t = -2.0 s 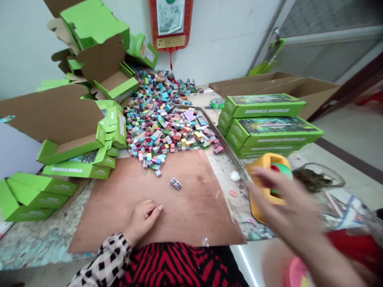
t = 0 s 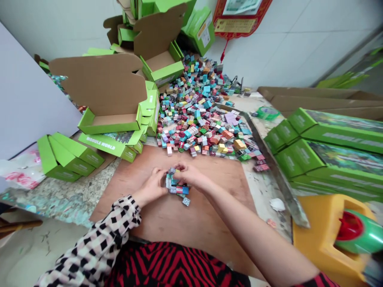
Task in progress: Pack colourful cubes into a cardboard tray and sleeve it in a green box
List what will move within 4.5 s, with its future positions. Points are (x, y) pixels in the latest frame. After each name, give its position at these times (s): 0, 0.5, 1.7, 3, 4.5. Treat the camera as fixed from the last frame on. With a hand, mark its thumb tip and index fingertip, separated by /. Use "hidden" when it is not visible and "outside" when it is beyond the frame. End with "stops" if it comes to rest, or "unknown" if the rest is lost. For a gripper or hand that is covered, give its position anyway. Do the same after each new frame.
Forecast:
slab of colourful cubes: (175, 183) (178, 183) (181, 179) stops
grey-blue patterned cube strip: hidden hidden (185, 193) (185, 199) (196, 210)
yellow and blue cube strip: (178, 168) (189, 162) stops
left hand: (169, 190)/(172, 173) (169, 193)/(171, 172) (170, 194)/(173, 171) (175, 193)/(183, 182) (174, 183)/(178, 172)
right hand: (175, 175)/(172, 170) (190, 170)/(187, 167) (195, 175)/(191, 177) (184, 201)/(184, 188) (190, 187)/(191, 180)

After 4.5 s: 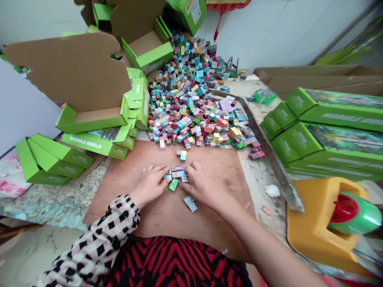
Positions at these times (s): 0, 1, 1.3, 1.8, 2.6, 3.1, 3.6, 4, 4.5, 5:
green cube pair: (174, 184) (172, 186) (171, 186) (176, 181) (179, 186) (179, 186) (179, 186) (175, 181) (167, 176) (169, 176)
left hand: (167, 179)/(171, 167) (164, 184)/(170, 169) (164, 183)/(170, 168) (166, 185)/(170, 168) (165, 184)/(169, 161) stops
right hand: (183, 181)/(185, 174) (180, 186)/(174, 183) (176, 185)/(174, 184) (180, 181)/(180, 181) (170, 178)/(168, 168) (183, 177)/(176, 165) (179, 173)/(176, 162) (177, 184)/(180, 183) (171, 178)/(171, 176) (192, 209)/(186, 200)

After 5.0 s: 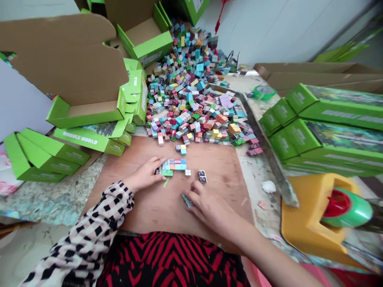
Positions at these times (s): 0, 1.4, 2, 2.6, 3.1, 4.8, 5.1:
black and white cube pair: (202, 176) (204, 178) (201, 172) (204, 190) (204, 202) stops
green cube pair: (168, 173) (172, 174) (172, 175) hidden hidden hidden (177, 171)
grey-blue patterned cube strip: (187, 201) (179, 174) (180, 174) (186, 172) stops
small white cube: (188, 172) (188, 172) (188, 172) (188, 172) (188, 172) (195, 174) (204, 173)
left hand: (165, 178)/(169, 158) (176, 177)/(176, 161) (176, 177)/(176, 160) (192, 202)/(193, 191) (191, 204)/(192, 198) unknown
right hand: (191, 205)/(184, 197) (195, 178)/(197, 167) (195, 178)/(190, 172) (202, 198)/(206, 191) (198, 208)/(203, 198) (192, 175)/(189, 174) (202, 181)/(200, 175)

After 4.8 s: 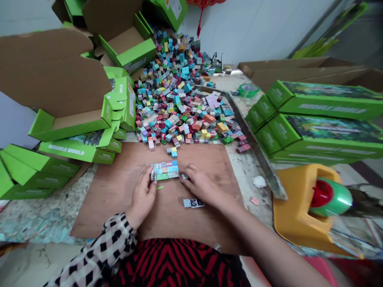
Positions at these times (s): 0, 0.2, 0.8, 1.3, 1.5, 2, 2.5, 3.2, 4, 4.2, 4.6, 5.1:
black and white cube pair: (197, 203) (197, 203) (197, 207) (189, 194) (186, 180) (178, 173) (176, 173) stops
small white cube: (184, 176) (192, 175) (195, 174) (195, 174) (195, 174) (195, 174) (184, 159) (184, 157) (184, 156) (183, 155) (180, 159) (161, 212)
yellow and blue cube strip: (172, 151) (172, 151) (172, 151) (172, 151) (172, 151) (172, 151) (172, 151) (174, 152) (175, 156) (175, 156) (172, 160) (153, 213)
right hand: (184, 177)/(181, 176) (193, 183)/(191, 177) (194, 208)/(190, 203) (185, 195)/(181, 185) (183, 178)/(182, 173) (178, 171)/(176, 169) (186, 164)/(179, 154) (176, 156)/(176, 152) (182, 160)/(177, 152) (180, 160)/(175, 152) (177, 162)/(173, 158) (160, 200)/(161, 193)

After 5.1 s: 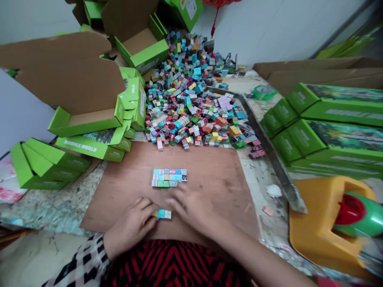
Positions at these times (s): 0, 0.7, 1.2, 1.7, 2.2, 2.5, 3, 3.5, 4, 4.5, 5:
slab of colourful cubes: (169, 178) (169, 178) (169, 178) (167, 172) (165, 176) (165, 176) (176, 191) (179, 195) stops
green cube pair: (163, 184) (163, 184) (163, 184) (162, 176) (162, 176) (161, 176) (173, 192) (174, 197) stops
small white cube: (168, 214) (153, 201) (174, 193) (173, 189) (172, 187) (172, 186) (183, 200) (185, 206) stops
yellow and blue cube strip: (159, 214) (144, 202) (165, 192) (162, 187) (161, 185) (161, 184) (173, 199) (173, 205) stops
purple cube pair: hidden hidden hidden hidden hidden hidden hidden hidden (153, 134) (158, 139) (188, 162)
pale pink cube pair: (160, 144) (160, 144) (160, 144) (160, 144) (160, 144) (160, 144) (160, 144) (160, 142) (163, 158) (167, 177) (172, 178)
left hand: (155, 217)/(161, 213) (141, 207)/(145, 202) (161, 195)/(163, 190) (156, 190)/(153, 173) (151, 174)/(149, 161) (148, 170)/(148, 160) (164, 189)/(162, 174) (156, 132)/(150, 126) (158, 135)/(153, 132) (158, 140)/(158, 135) (189, 168)/(199, 147)
right hand: (167, 201)/(169, 194) (171, 217)/(165, 198) (206, 196)/(206, 179) (171, 196)/(172, 164) (165, 194)/(163, 170) (165, 194)/(167, 164) (175, 204)/(175, 177) (159, 147)/(160, 139) (164, 158)/(161, 156) (171, 177)/(165, 178) (189, 158)/(184, 157)

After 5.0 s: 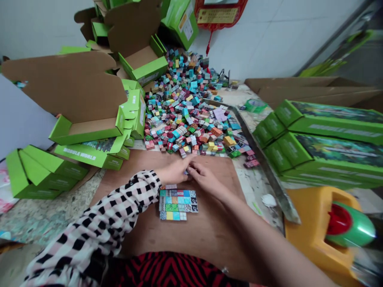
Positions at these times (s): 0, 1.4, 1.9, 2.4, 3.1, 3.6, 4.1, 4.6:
slab of colourful cubes: (178, 203) (178, 201) (178, 201) (179, 200) (181, 202) (177, 204) (212, 189) (207, 188)
green cube pair: (172, 206) (172, 206) (172, 206) (172, 207) (173, 207) (173, 209) (209, 192) hidden
yellow and blue cube strip: (171, 215) (171, 215) (171, 215) (173, 216) (173, 216) (173, 216) (208, 198) (205, 197)
purple cube pair: (186, 171) (184, 172) (199, 178) (207, 224) (193, 215) hidden hidden hidden
left hand: (187, 177)/(196, 157) (171, 192)/(176, 184) (180, 200)/(180, 183) (174, 221)/(176, 183) (173, 223)/(175, 182) (168, 221)/(174, 185) (207, 205)/(207, 175) (159, 180)/(162, 177)
right hand: (187, 167)/(182, 166) (189, 172)/(183, 169) (201, 180)/(197, 178) (210, 226)/(203, 220) (196, 223)/(190, 198) (175, 227)/(171, 188) (207, 204)/(206, 176) (199, 176)/(194, 166)

